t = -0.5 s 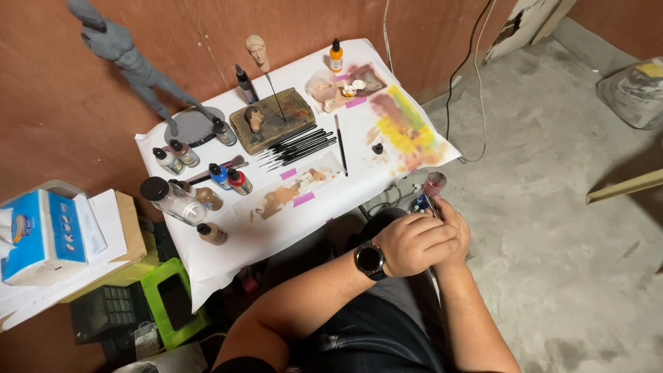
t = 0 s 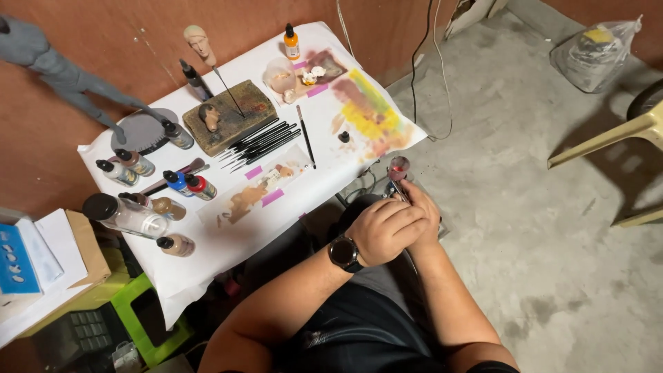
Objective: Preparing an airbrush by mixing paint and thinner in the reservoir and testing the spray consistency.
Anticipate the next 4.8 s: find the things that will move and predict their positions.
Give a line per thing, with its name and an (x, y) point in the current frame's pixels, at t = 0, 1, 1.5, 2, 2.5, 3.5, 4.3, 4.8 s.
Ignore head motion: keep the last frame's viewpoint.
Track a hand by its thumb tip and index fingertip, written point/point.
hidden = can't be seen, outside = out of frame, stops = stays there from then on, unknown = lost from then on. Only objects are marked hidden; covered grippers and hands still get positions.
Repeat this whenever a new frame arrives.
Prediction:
silver airbrush with pink paint cup: (400, 188) (391, 190) (391, 192) (388, 191) (387, 192) (379, 187) stops
left hand: (423, 227)/(431, 220) (328, 256)/(330, 251) (326, 257)/(329, 251) (327, 259)/(329, 252) (327, 258)/(329, 252) (395, 220)/(396, 215) (383, 215)/(390, 208) (383, 214)/(390, 210)
right hand: (395, 193)/(403, 181) (383, 191)/(389, 183) (383, 191)/(389, 181) (382, 190)/(388, 178) (381, 190)/(386, 180) (381, 190)/(390, 179) (385, 195)/(394, 185) (384, 194)/(393, 186)

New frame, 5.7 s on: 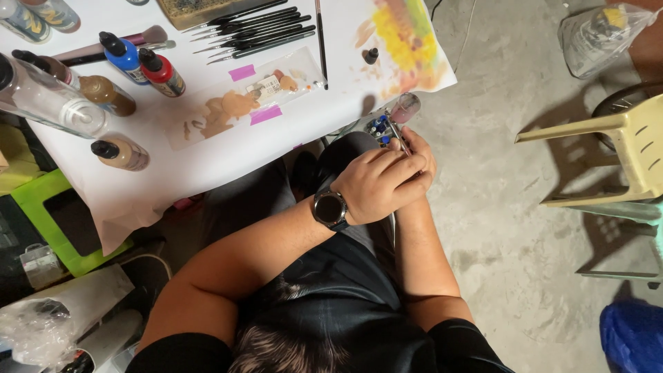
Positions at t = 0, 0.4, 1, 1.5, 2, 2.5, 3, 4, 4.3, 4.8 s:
left hand: (425, 179)/(424, 173) (425, 179)/(422, 174) (424, 180)/(422, 175) (423, 183)/(422, 176) (425, 183)/(423, 177) (421, 182)/(419, 177) (419, 181)/(419, 176) (316, 189)/(319, 183) stops

